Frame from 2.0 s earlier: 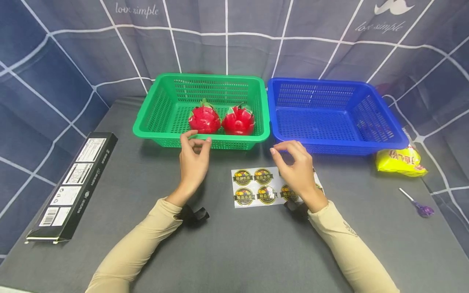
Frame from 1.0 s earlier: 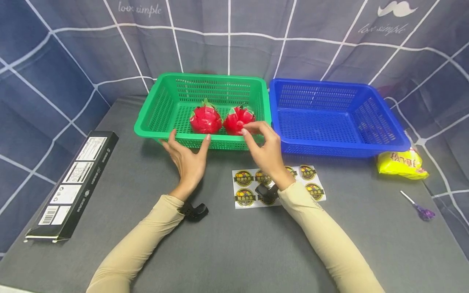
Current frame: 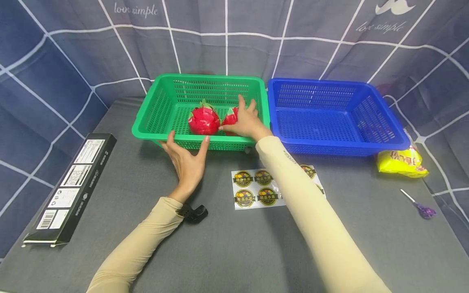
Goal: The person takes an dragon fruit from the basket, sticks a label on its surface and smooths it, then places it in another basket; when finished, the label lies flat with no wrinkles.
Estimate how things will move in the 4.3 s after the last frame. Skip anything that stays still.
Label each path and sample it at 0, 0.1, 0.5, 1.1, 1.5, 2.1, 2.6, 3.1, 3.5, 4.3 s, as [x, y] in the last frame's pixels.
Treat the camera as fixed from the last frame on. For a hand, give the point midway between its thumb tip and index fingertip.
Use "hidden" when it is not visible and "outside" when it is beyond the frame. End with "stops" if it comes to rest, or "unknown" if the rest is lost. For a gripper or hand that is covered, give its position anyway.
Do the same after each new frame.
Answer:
red dragon fruit with teal-green tips: [234, 120] [234, 120] [233, 121] [233, 118] [235, 115] [236, 112] [252, 118] [263, 159] [262, 210] [254, 238]
right hand: [228, 109] [226, 112] [224, 115] [224, 112] [227, 110] [236, 99] [262, 108] [272, 158] [269, 216] [258, 246]

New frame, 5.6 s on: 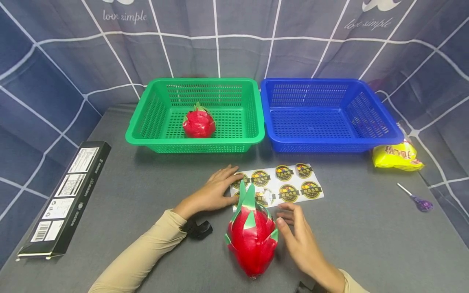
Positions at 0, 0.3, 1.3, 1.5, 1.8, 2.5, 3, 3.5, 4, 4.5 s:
round black and gold label: [284, 173] [284, 173] [284, 173] [284, 173] [284, 173] [284, 175] [285, 173] [282, 172] [273, 184] [272, 192]
right hand: [278, 214] [284, 201] [287, 170] [287, 169] [289, 168] [286, 176] [288, 174] [284, 174] [274, 183] [272, 192]

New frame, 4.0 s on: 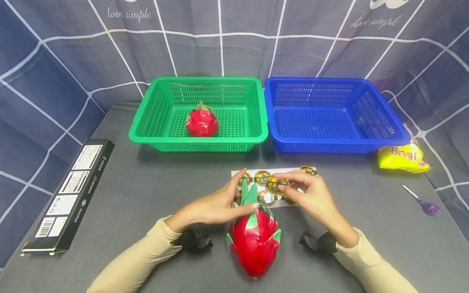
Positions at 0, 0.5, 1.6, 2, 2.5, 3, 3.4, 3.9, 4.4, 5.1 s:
red dragon fruit with teal-green tips: [254, 240] [255, 240] [249, 197] [250, 199] [250, 198] [252, 199] [253, 200] [256, 193] stops
round black and gold label: [276, 185] [275, 193] [268, 207] [264, 212] [263, 214] [265, 212] [265, 212] [267, 197] [270, 205] [269, 202]
left hand: [250, 188] [260, 210] [240, 172] stops
right hand: [277, 183] [275, 192] [262, 203] [256, 209] [255, 207] [259, 200] [264, 196] [265, 191] [261, 191] [263, 186]

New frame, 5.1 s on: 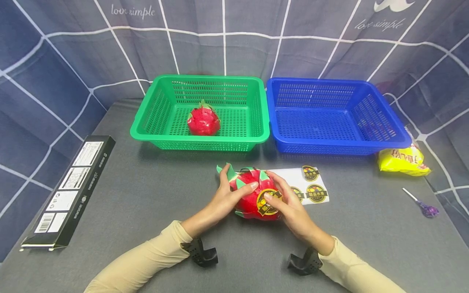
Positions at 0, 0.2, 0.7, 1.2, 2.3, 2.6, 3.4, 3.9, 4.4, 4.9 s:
red dragon fruit with teal-green tips: [256, 195] [257, 195] [255, 194] [256, 196] [255, 204] [260, 203] [306, 166] [334, 109] [308, 105] [295, 122]
round black and gold label: [270, 202] [269, 201] [267, 202] [266, 205] [263, 224] [268, 222] [312, 190] [336, 125] [310, 116] [296, 129]
left hand: [239, 174] [239, 174] [239, 174] [241, 174] [253, 182] [254, 180] [255, 168] [286, 137] [287, 129] [287, 129]
right hand: [264, 186] [264, 184] [267, 181] [268, 183] [252, 209] [256, 207] [309, 165] [341, 102] [312, 96] [295, 116]

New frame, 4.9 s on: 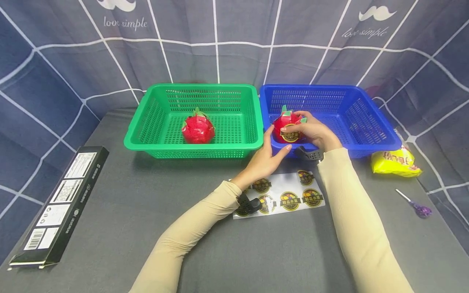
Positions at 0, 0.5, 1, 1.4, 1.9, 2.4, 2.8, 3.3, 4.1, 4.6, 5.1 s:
left hand: [281, 134] [280, 134] [278, 153] [237, 156] [169, 140] [161, 140] stops
right hand: [288, 121] [294, 111] [321, 100] [316, 118] [272, 138] [234, 140] [207, 110] [190, 92] [184, 125] stops

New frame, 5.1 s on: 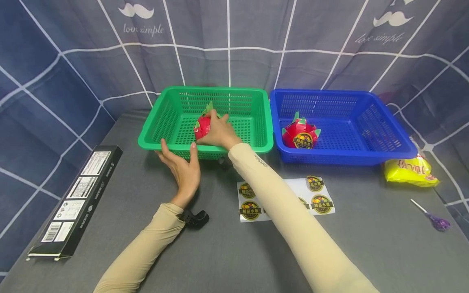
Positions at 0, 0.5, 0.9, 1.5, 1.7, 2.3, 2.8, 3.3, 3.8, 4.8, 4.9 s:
red dragon fruit with lime-green tips: [207, 127] [209, 114] [218, 118] [248, 166] [260, 201] [261, 240] [259, 239] [263, 241] [267, 242] stops
right hand: [198, 126] [205, 109] [216, 113] [252, 170] [265, 204] [263, 244] [264, 238] [271, 227] [285, 213] [327, 183] [329, 181]

